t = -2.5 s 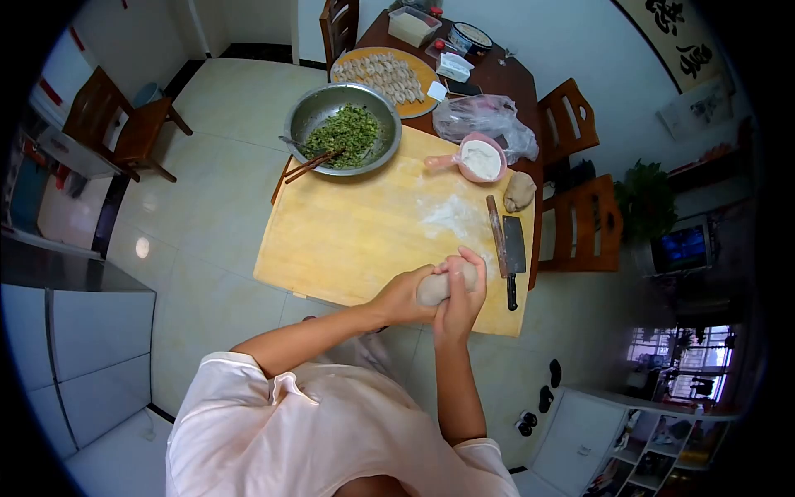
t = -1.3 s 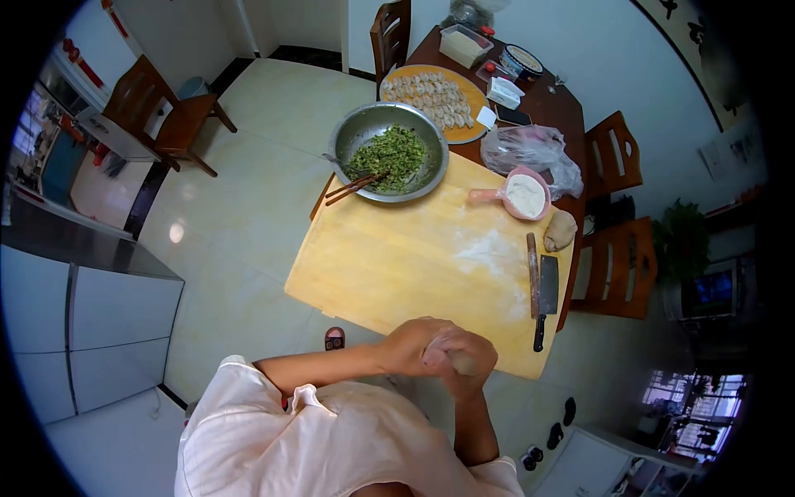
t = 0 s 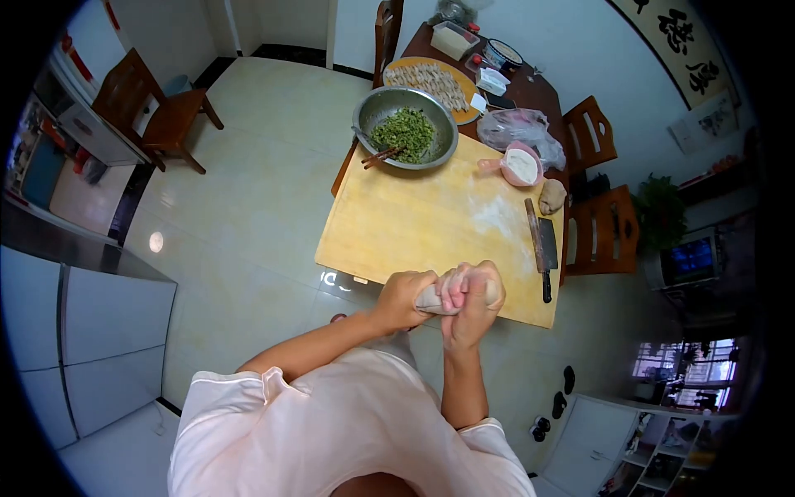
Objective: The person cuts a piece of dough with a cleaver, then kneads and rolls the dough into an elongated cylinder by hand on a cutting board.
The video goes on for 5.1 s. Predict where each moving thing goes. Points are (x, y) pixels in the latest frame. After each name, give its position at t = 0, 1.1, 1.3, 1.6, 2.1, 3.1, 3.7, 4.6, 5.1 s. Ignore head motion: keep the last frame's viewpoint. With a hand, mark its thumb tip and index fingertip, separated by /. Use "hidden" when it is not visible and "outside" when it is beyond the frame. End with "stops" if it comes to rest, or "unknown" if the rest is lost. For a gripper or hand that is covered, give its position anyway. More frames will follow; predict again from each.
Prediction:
elongated piece of dough: (447, 297) (479, 282) (481, 282) (480, 287) (456, 256) (450, 238) stops
left hand: (441, 310)/(435, 289) (467, 307)/(469, 283) (473, 308)/(473, 291) (472, 302)/(470, 291) (457, 256)/(456, 239) (448, 229)/(448, 207) (441, 231)/(444, 207) (450, 234)/(445, 209) (442, 238)/(441, 212)
right hand: (480, 266)/(471, 289) (484, 261)/(481, 256) (493, 257)/(492, 257) (515, 255)/(510, 265) (482, 253)/(477, 253) (456, 222)/(465, 204) (456, 238)/(464, 220) (448, 228)/(453, 212) (446, 234)/(458, 215)

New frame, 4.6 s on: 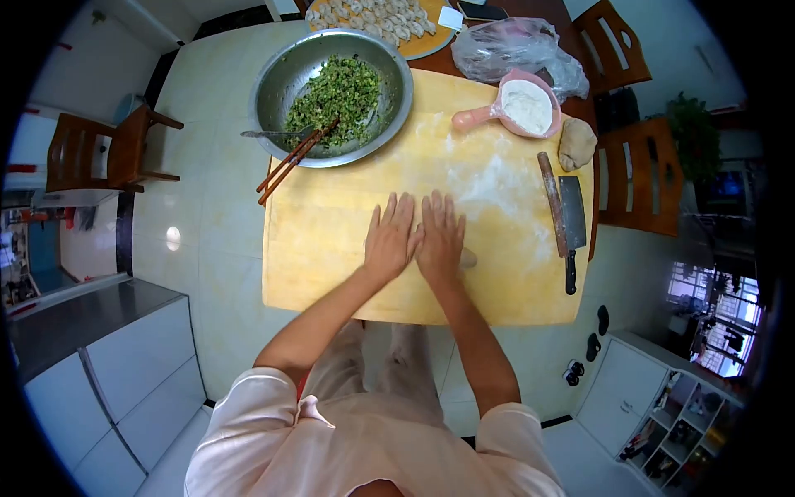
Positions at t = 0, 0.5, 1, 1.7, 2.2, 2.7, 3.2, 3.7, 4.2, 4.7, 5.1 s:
elongated piece of dough: (420, 252) (415, 252) (404, 278) (415, 395) (432, 439) (418, 322) (418, 279) (423, 261) (430, 252) stops
left hand: (421, 242)/(410, 205) (410, 250)/(404, 213) (395, 284)/(400, 276) (430, 383)/(441, 362) (442, 427)/(464, 402) (432, 330)/(423, 311) (440, 286)/(439, 272) (444, 270)/(445, 254) (440, 262)/(451, 241) (432, 277)/(438, 260) (429, 258)/(435, 247)
right hand: (419, 232)/(423, 206) (417, 241)/(430, 211) (410, 303)/(419, 277) (427, 361)/(423, 319) (416, 472)/(420, 398) (448, 318)/(449, 308) (441, 251)/(443, 252) (452, 236)/(450, 238) (453, 240)/(457, 230) (444, 255)/(445, 243) (443, 238)/(444, 227)

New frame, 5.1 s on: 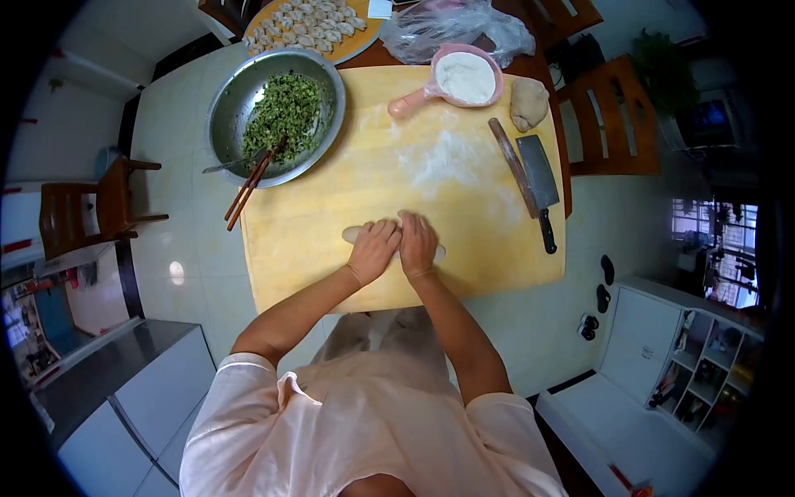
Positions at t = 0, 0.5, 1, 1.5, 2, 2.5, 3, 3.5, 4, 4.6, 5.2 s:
elongated piece of dough: (395, 242) (385, 257) (394, 241) (392, 263) (396, 248) (389, 262) (390, 233) (387, 227) (389, 231) (380, 231) (382, 252)
left hand: (394, 245)/(398, 234) (394, 270)/(396, 250) (398, 242)/(394, 233) (394, 273)/(399, 256) (399, 253)/(399, 241) (389, 270)/(392, 253) (395, 243)/(392, 227) (390, 230)/(385, 200) (391, 247)/(384, 211) (379, 205)/(361, 178) (379, 260)/(373, 232)
right hand: (404, 223)/(402, 212) (401, 241)/(402, 233) (404, 213)/(405, 208) (405, 252)/(405, 245) (405, 226)/(409, 228) (392, 252)/(392, 242) (398, 222)/(397, 212) (392, 212)/(393, 189) (397, 239)/(400, 210) (364, 210)/(367, 180) (385, 256)/(386, 228)

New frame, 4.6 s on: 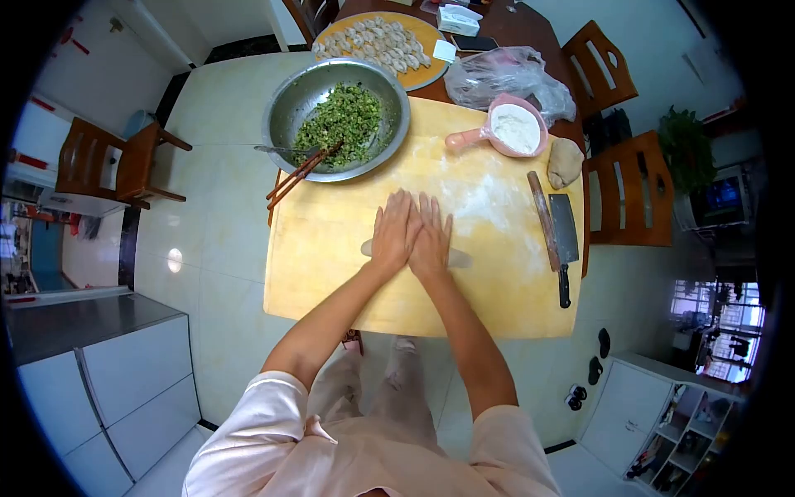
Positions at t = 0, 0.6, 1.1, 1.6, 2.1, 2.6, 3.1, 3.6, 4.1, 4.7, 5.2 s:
elongated piece of dough: (415, 253) (413, 274) (409, 251) (424, 260) (404, 291) (426, 366) (388, 407) (341, 465) (434, 451) (547, 364) (582, 378)
left hand: (421, 228)/(408, 198) (408, 282)/(408, 252) (453, 259)/(439, 217) (432, 269)/(428, 233) (404, 303)/(408, 298) (426, 387)/(446, 363) (389, 399)/(388, 386) (357, 445)/(355, 433) (415, 439)/(409, 430) (505, 377)/(501, 356) (557, 381)/(562, 361)
right hand: (404, 229)/(413, 201) (414, 279)/(421, 252) (432, 244)/(440, 219) (439, 268)/(446, 239) (423, 313)/(427, 288) (438, 343)/(417, 315) (339, 415)/(347, 397) (287, 469)/(287, 458) (406, 465)/(418, 469) (537, 375)/(540, 386) (545, 408)/(578, 356)

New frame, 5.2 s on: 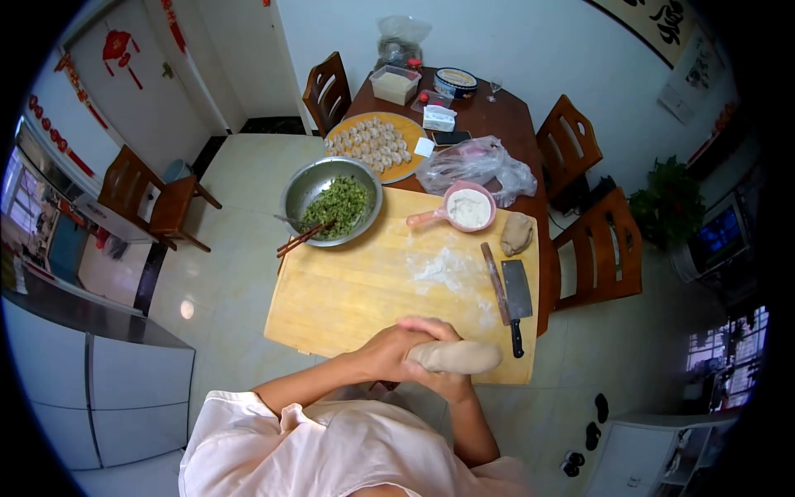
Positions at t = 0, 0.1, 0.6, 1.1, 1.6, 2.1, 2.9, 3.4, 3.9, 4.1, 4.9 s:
elongated piece of dough: (445, 357) (442, 365) (424, 332) (349, 316) (302, 321) (316, 314) (279, 323) (242, 332) (247, 343) (268, 347) (290, 319)
left hand: (435, 365)/(437, 349) (432, 354)/(430, 342) (387, 355)/(379, 340) (327, 328)/(327, 315) (299, 325)/(304, 305) (316, 333)/(321, 320) (291, 339)/(294, 325) (263, 346)/(265, 333) (260, 360)/(262, 347) (271, 357)/(273, 342) (271, 361)/(276, 346)
right hand: (401, 361)/(416, 323) (395, 356)/(409, 332) (384, 313)/(394, 323) (312, 287)/(316, 296) (269, 298)/(281, 296) (283, 291)/(293, 295) (246, 299)/(258, 314) (222, 318)/(228, 313) (207, 336)/(233, 297) (238, 340)/(251, 340) (272, 315)/(302, 286)

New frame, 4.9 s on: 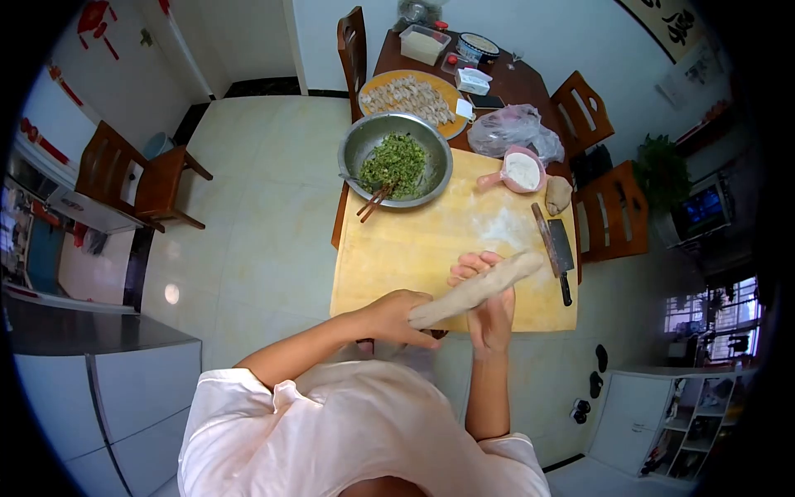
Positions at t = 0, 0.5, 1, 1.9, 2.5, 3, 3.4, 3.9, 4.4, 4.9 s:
elongated piece of dough: (472, 291) (483, 310) (515, 317) (497, 304) (472, 287) (464, 286) (463, 272) (453, 302) (544, 319) (563, 344)
left hand: (431, 345)/(426, 327) (448, 331)/(455, 312) (472, 342)/(477, 332) (458, 319)/(461, 304) (467, 313)/(472, 281) (463, 305)/(463, 273) (459, 276)/(458, 245) (454, 292)/(456, 296) (536, 335)/(537, 320) (545, 347)/(543, 341)
right hand: (492, 289)/(486, 252) (531, 280)/(521, 289) (563, 294)/(554, 292) (535, 284)/(531, 288) (488, 300)/(494, 283) (467, 302)/(474, 277) (482, 281)/(490, 257) (466, 322)/(468, 307) (544, 310)/(541, 294) (576, 334)/(569, 346)

